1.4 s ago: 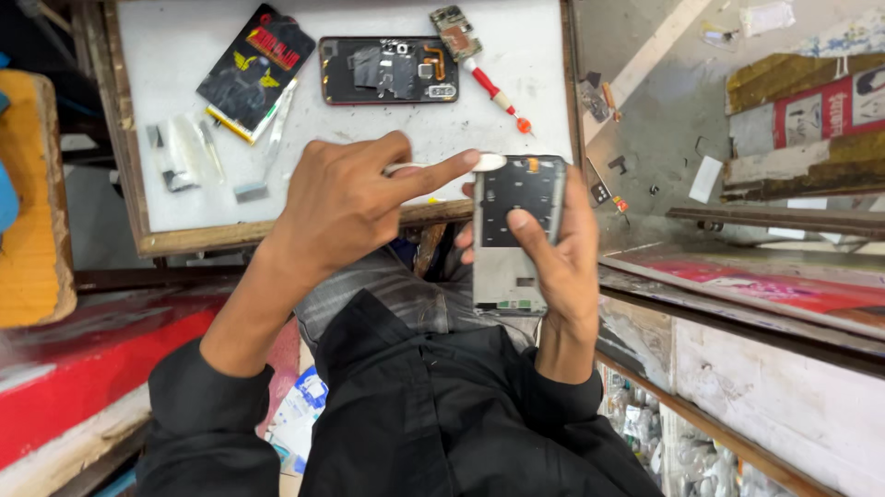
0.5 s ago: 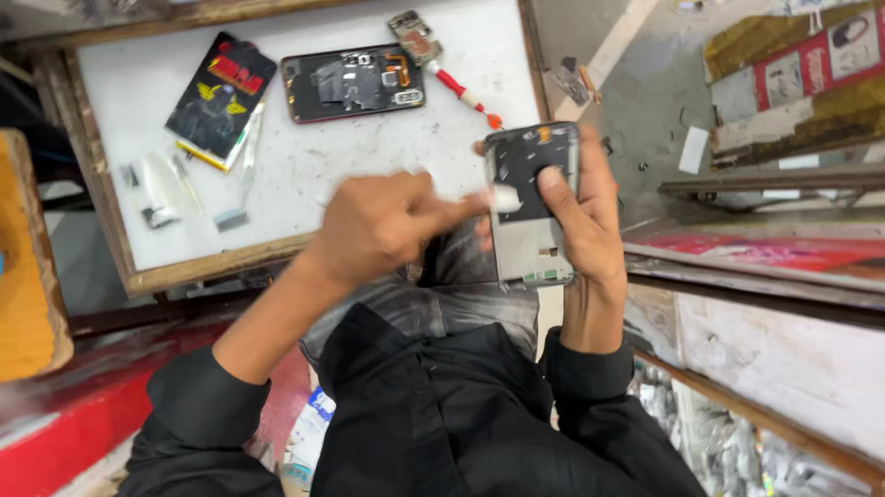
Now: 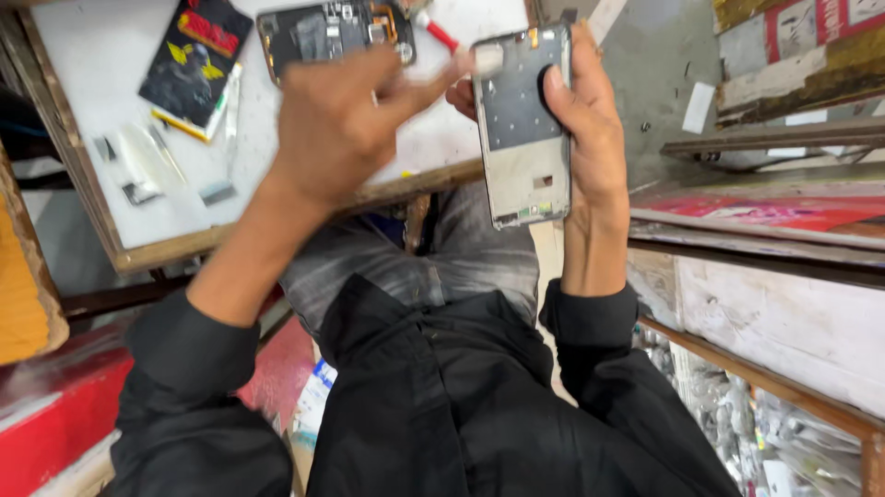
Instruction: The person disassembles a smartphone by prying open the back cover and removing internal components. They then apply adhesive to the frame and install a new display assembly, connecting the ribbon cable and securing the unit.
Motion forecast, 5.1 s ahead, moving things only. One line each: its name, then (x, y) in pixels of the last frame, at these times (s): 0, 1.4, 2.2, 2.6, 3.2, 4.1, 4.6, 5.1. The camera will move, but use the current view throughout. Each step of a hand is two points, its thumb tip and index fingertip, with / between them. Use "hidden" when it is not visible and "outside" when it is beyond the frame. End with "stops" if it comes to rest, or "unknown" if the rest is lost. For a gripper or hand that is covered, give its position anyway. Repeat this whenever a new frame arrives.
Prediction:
phone mid-frame chassis: (526, 127) (543, 79) (536, 71) (538, 77) (554, 80) (459, 180) (469, 177) (491, 171)
white toothbrush: (429, 80) (437, 198) (430, 186) (383, 135) (424, 171) (374, 103) (359, 150) (405, 174)
left hand: (415, 106)/(488, 76) (428, 195)/(455, 145) (426, 199)/(446, 153) (402, 166)/(415, 129) (426, 200)/(454, 151) (407, 132)/(412, 124) (355, 170)/(394, 125) (390, 166)/(435, 130)
right hand: (556, 71)/(534, 34) (610, 46)/(616, 9) (604, 38)/outside (600, 39)/(585, 0) (621, 57)/(626, 28) (492, 159)/(408, 100) (461, 144)/(445, 105) (480, 116)/(468, 104)

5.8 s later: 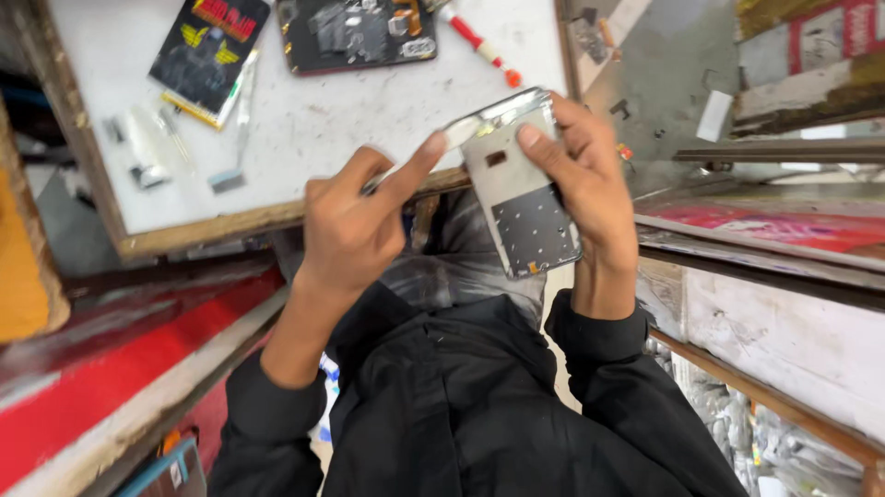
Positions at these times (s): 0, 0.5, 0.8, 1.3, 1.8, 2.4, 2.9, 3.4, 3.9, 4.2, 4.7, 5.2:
phone mid-frame chassis: (519, 184) (482, 138) (485, 124) (471, 139) (514, 100) (539, 91) (519, 97) (517, 78) (457, 181) (476, 182) (497, 218) (492, 228)
white toothbrush: (401, 168) (398, 151) (408, 173) (371, 141) (410, 216) (414, 188) (423, 228) (372, 153) (346, 129) (348, 151) (310, 181) (386, 187)
left hand: (387, 187)/(427, 138) (396, 183)/(432, 151) (403, 192)/(457, 164) (387, 165)/(431, 98) (403, 231)/(406, 193) (422, 208)/(442, 154) (413, 206)/(437, 156) (418, 172)/(424, 155) (351, 132)/(328, 52) (348, 173)/(404, 118) (382, 175)/(383, 160) (433, 178)/(424, 158)
right hand: (519, 125)/(501, 100) (488, 94)/(475, 78) (490, 65)/(482, 53) (475, 71)/(459, 47) (562, 32)/outside (629, 52)/outside (605, 40)/outside (660, 95)/outside (454, 172)/(424, 111) (456, 178)/(435, 117) (490, 203)/(475, 128) (474, 232)/(482, 164)

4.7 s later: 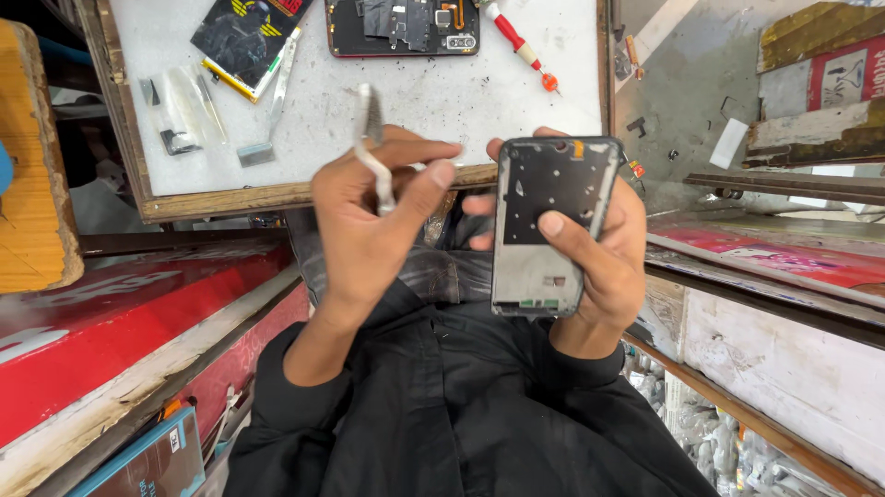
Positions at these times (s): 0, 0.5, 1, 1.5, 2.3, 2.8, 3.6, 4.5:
phone mid-frame chassis: (550, 228) (550, 237) (547, 249) (586, 224) (525, 190) (463, 181) stops
white toothbrush: (373, 163) (461, 181) (492, 252) (334, 129) (243, 58) (224, 57) stops
flat metal pry blade: (279, 87) (279, 87) (279, 87) (279, 87) (279, 87) (364, 116) (393, 125) (411, 149)
left hand: (442, 168)/(444, 153) (501, 179)/(497, 158) (495, 179)/(491, 170) (389, 135)/(374, 136) (291, 102)/(265, 103) (396, 119)/(392, 114) (414, 132)/(409, 119) (422, 142)/(420, 136)
right hand: (549, 212)/(541, 136) (528, 238)/(547, 173) (529, 240)/(553, 176) (578, 210)/(601, 129) (516, 163)/(521, 108) (455, 150)/(469, 103) stops

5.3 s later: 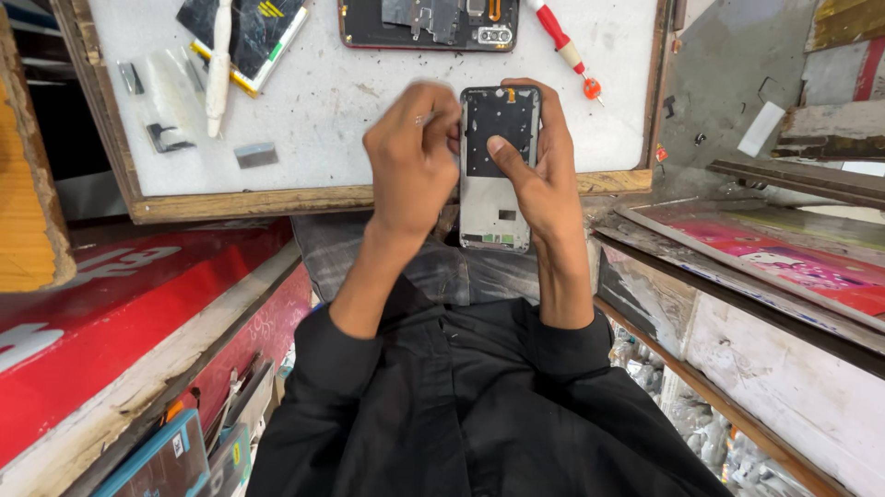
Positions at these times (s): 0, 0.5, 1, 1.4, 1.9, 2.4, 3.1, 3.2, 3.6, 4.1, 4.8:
phone mid-frame chassis: (498, 170) (497, 171) (498, 179) (501, 181) (501, 178) (500, 170) (495, 186) (496, 176) (496, 176) (492, 181) (494, 192)
flat metal pry blade: (423, 124) (436, 155) (450, 185) (450, 182) (459, 193) (465, 185) (468, 161) (464, 182) (457, 188) (445, 109) (433, 207)
left hand: (443, 121)/(444, 123) (448, 143)/(465, 123) (442, 154)/(463, 119) (446, 137)/(455, 128) (460, 163)/(464, 157) (464, 157)/(469, 140) (468, 146)/(471, 138) (462, 142)/(468, 133) (464, 139)/(465, 139) (475, 105)/(472, 110) (444, 189)/(442, 186)
right hand: (487, 139)/(505, 85) (489, 143)/(510, 84) (494, 152)/(517, 93) (492, 151)/(519, 92) (495, 151)/(520, 98) (497, 150)/(523, 95) (489, 154)/(519, 103) (493, 154)/(521, 103) (494, 155)/(524, 109) (491, 155)/(523, 107) (488, 162)/(516, 110)

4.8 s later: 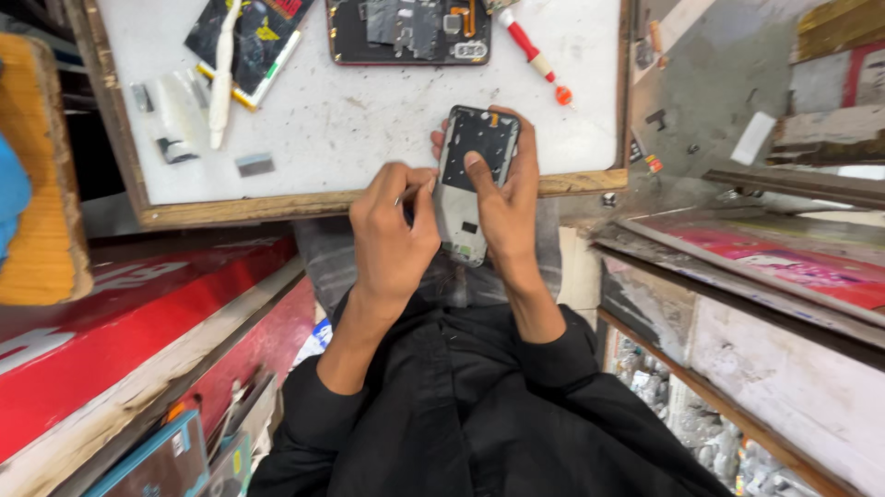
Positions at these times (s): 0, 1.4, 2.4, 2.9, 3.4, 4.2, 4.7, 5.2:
phone mid-frame chassis: (474, 186) (473, 198) (469, 194) (467, 190) (483, 207) (453, 252) (453, 246) (437, 247)
flat metal pry blade: (409, 193) (393, 274) (410, 133) (416, 156) (388, 263) (427, 201) (384, 178) (376, 175)
left hand: (425, 184)/(423, 180) (417, 245)/(415, 247) (440, 116)/(439, 117) (427, 146)/(423, 148) (407, 241)/(403, 241) (454, 187)/(443, 183) (425, 179)/(413, 174) (395, 180)/(387, 174)
right hand: (467, 160)/(490, 111) (470, 166)/(490, 120) (465, 169)/(488, 121) (463, 165)/(489, 118) (487, 183)/(528, 131) (445, 232)/(422, 235) (452, 230)/(422, 217) (435, 233)/(411, 217)

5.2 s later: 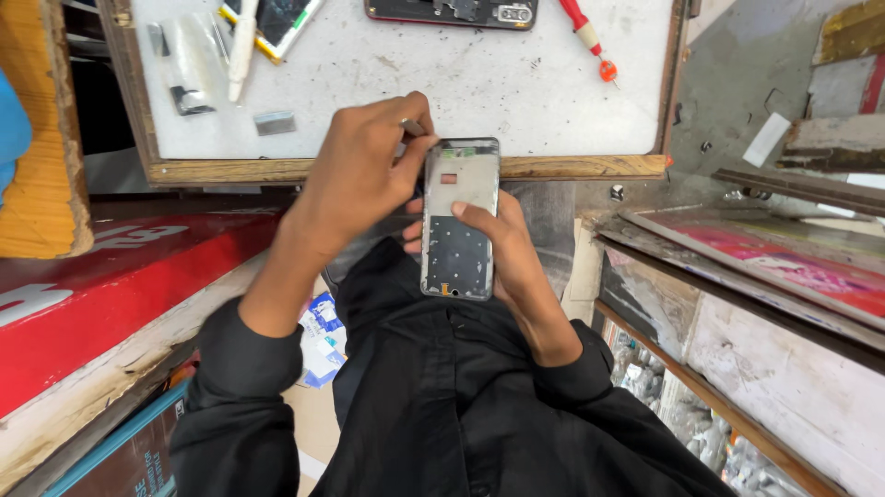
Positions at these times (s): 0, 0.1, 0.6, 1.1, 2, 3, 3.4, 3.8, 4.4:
phone mid-frame chassis: (460, 218) (461, 214) (462, 199) (467, 198) (566, 111) (511, 181) (492, 196) (504, 215) (538, 219)
white toothbrush: (243, 39) (243, 39) (243, 39) (243, 39) (243, 39) (243, 39) (241, 40) (407, 160) (437, 158)
flat metal pry blade: (413, 127) (411, 135) (403, 132) (398, 227) (341, 115) (328, 82) stops
left hand: (424, 140)/(417, 133) (424, 139)/(414, 134) (420, 145)/(410, 146) (409, 221)/(404, 219) (353, 157)/(338, 145) (459, 182)/(490, 126) (277, 42)/(239, 24) (357, 176)/(397, 140) (374, 194)/(434, 158)
right hand: (462, 202)/(434, 185) (456, 194)/(431, 178) (461, 184)/(455, 159) (466, 178)/(461, 148) (557, 127)/(589, 82) (669, 171)/(510, 133) (515, 215)/(465, 149) (555, 208)/(476, 169) (540, 251)/(515, 174)

